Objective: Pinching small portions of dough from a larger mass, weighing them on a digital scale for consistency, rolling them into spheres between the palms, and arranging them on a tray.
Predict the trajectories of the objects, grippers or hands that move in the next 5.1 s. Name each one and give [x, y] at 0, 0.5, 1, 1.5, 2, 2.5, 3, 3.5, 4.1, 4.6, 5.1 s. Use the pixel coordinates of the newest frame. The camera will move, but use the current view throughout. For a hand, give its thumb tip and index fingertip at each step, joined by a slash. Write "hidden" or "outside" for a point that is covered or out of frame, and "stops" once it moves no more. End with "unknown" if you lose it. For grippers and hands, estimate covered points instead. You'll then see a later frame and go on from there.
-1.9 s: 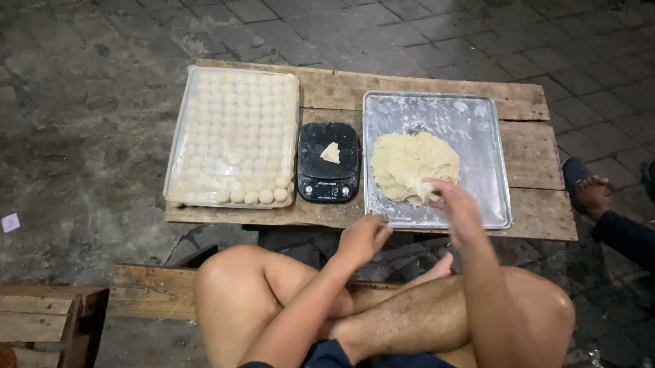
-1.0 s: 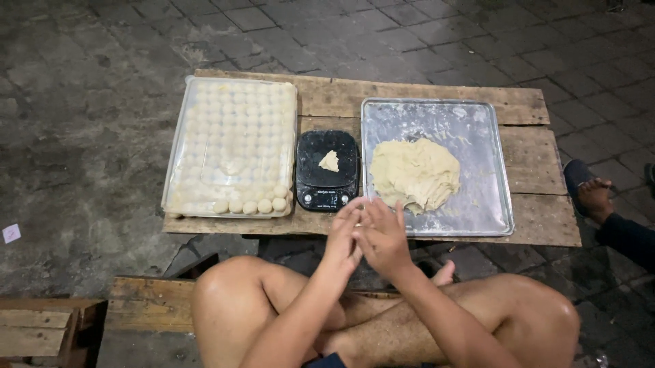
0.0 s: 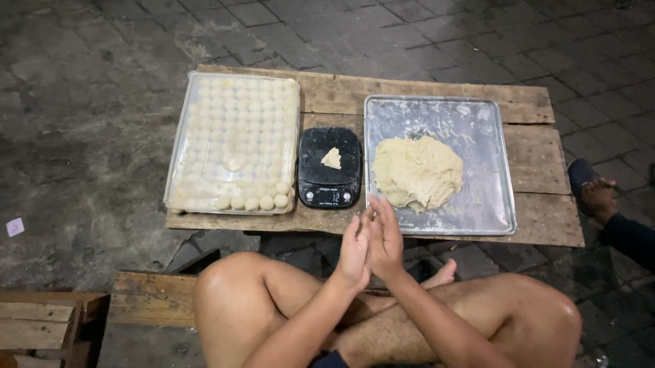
small dough portion: [332, 158] [332, 158] [332, 158] [332, 158] [332, 158] [332, 158] [332, 158] [342, 165] [361, 214] [383, 268] hidden
left hand: [352, 217]/[373, 203] [335, 213]/[370, 203] [375, 252]/[380, 235] [356, 194]/[346, 183] [341, 155]/[337, 149] [297, 183]/[299, 176] [319, 151]/[319, 144] [337, 165]/[335, 165] [402, 271]/[408, 238] [362, 235]/[390, 220] [354, 249]/[387, 224]
right hand: [370, 238]/[372, 199] [351, 280]/[349, 221] [370, 240]/[384, 211] [432, 207]/[447, 183] [424, 202]/[440, 180] [415, 196]/[422, 183] [410, 195]/[412, 184] [405, 195]/[407, 185] [425, 225]/[413, 195] [388, 296]/[394, 234] [373, 293]/[383, 235]

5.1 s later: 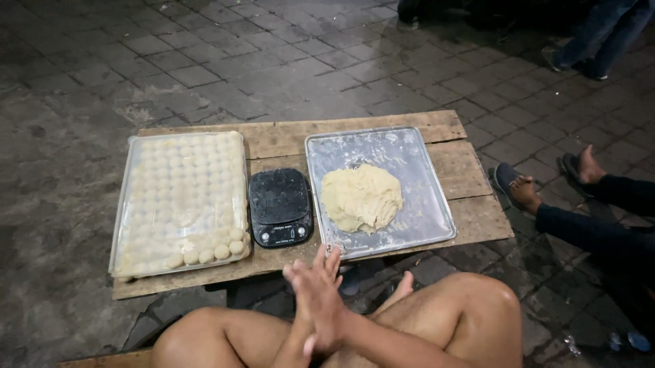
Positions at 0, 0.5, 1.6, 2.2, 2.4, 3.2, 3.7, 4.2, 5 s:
small dough portion: hidden hidden hidden [217, 259] [133, 274] [141, 266] hidden hidden hidden
left hand: [294, 278]/[325, 247] [317, 277]/[323, 264] [302, 303]/[306, 251] [236, 253]/[230, 246] [147, 268]/[138, 264] [149, 271]/[144, 263] [147, 272]/[142, 274] [319, 292]/[314, 285] [343, 258]/[335, 255]
right hand: [306, 316]/[305, 258] [317, 292]/[316, 239] [292, 317]/[289, 263] [329, 260]/[337, 222] [322, 262]/[331, 224] [306, 258]/[315, 231] [304, 255]/[312, 230] [369, 235]/[370, 216] [352, 228]/[355, 205]

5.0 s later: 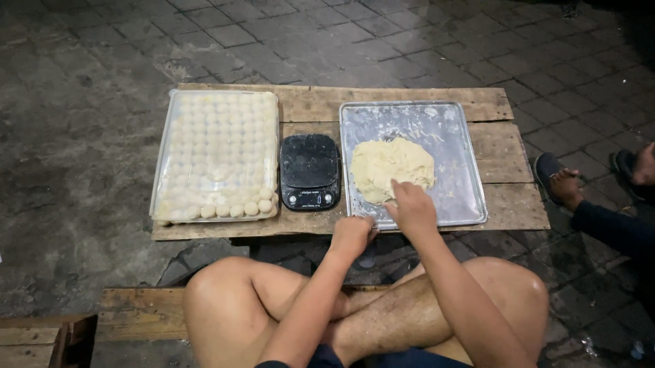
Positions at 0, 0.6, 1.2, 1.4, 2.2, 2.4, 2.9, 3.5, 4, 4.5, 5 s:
small dough portion: hidden hidden [408, 206] [401, 197] [329, 176] [310, 152] [301, 158] stops
tiny pinch of dough: hidden hidden hidden hidden hidden hidden hidden hidden [387, 185] [313, 155] [300, 157]
left hand: [373, 233]/[366, 229] [373, 233]/[365, 230] [375, 231]/[364, 231] [373, 234]/[364, 231] [332, 175]/[329, 170] [321, 166]/[309, 150] [294, 198]/[294, 193] [313, 199]/[314, 196] [360, 253]/[360, 249] stops
right hand: [387, 205]/[393, 181] [391, 207]/[398, 180] [402, 203]/[406, 197] [402, 200]/[405, 189] [399, 190]/[402, 176] [396, 190]/[398, 176] [383, 198]/[392, 182] [376, 199]/[383, 183] [383, 188]/[386, 189] [313, 155]/[319, 161] [300, 164]/[301, 159]

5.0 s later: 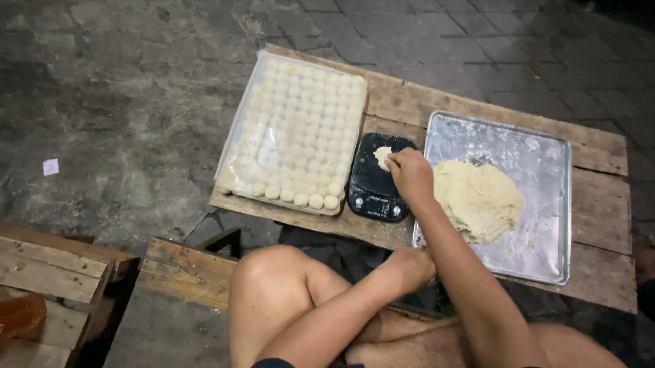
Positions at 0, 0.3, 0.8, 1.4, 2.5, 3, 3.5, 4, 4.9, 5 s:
small dough portion: [383, 156] [383, 156] [383, 156] [383, 156] [391, 165] [432, 216] [427, 250] [421, 290] [449, 290] [452, 290]
left hand: [433, 275]/[425, 270] [428, 277]/[423, 270] [425, 274]/[425, 269] [424, 270]/[419, 266] [395, 170]/[396, 145] [446, 223]/[441, 212] [456, 297]/[465, 270] [409, 258]/[427, 242] [444, 285]/[458, 280] [456, 302]/[469, 261]
right hand: [388, 165]/[389, 160] [389, 162]/[391, 166] [430, 189]/[437, 173] [457, 224]/[467, 211] [496, 208]/[518, 195] [490, 219]/[497, 201] [463, 293]/[489, 247] [428, 323]/[454, 264] [447, 322]/[470, 277] [462, 304]/[494, 259]

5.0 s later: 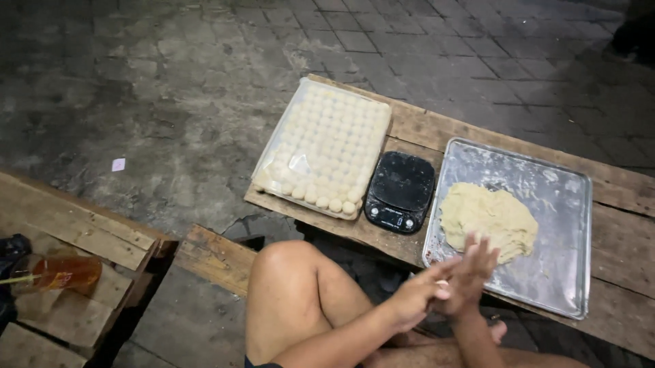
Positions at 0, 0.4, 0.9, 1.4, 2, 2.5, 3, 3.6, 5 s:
small dough portion: [441, 285] [441, 288] [432, 283] [423, 278] [357, 235] [312, 205] [262, 188] hidden hidden
left hand: [443, 295]/[459, 260] [440, 276]/[456, 248] [396, 329]/[426, 273] [412, 266]/[419, 245] [406, 267]/[423, 259] [319, 207]/[315, 197] [265, 189]/[264, 178] [273, 202]/[270, 172] [468, 275]/[471, 254]
right hand: [442, 288]/[472, 247] [445, 280]/[468, 251] [440, 279]/[464, 240] [414, 278]/[445, 235] [393, 293]/[418, 250] [401, 282]/[428, 244] [384, 278]/[407, 244] [386, 273]/[409, 242] [520, 222]/[531, 219]

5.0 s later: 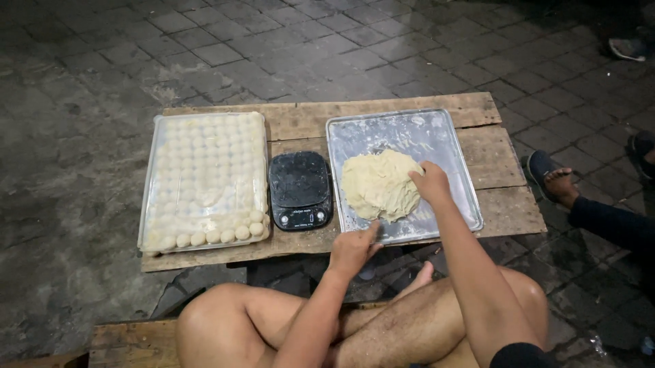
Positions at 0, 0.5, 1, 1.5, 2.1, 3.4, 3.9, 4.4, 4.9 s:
small dough portion: hidden [416, 193] [361, 213] [312, 186] [294, 180] [292, 183] [358, 253] hidden hidden
left hand: [380, 246]/[375, 226] [378, 247]/[374, 242] [354, 223]/[354, 212] [314, 185]/[309, 183] [269, 218]/[276, 219] [293, 183]/[290, 189] [338, 242]/[365, 238] [329, 327]/[328, 261] [344, 252]/[367, 242]
right hand: [412, 174]/[420, 167] [413, 200]/[414, 191] [368, 217]/[379, 190] [372, 205]/[388, 180] [373, 201]/[379, 186] [367, 208]/[367, 199] [350, 273]/[348, 242] [337, 295]/[335, 240] [350, 265]/[356, 218]

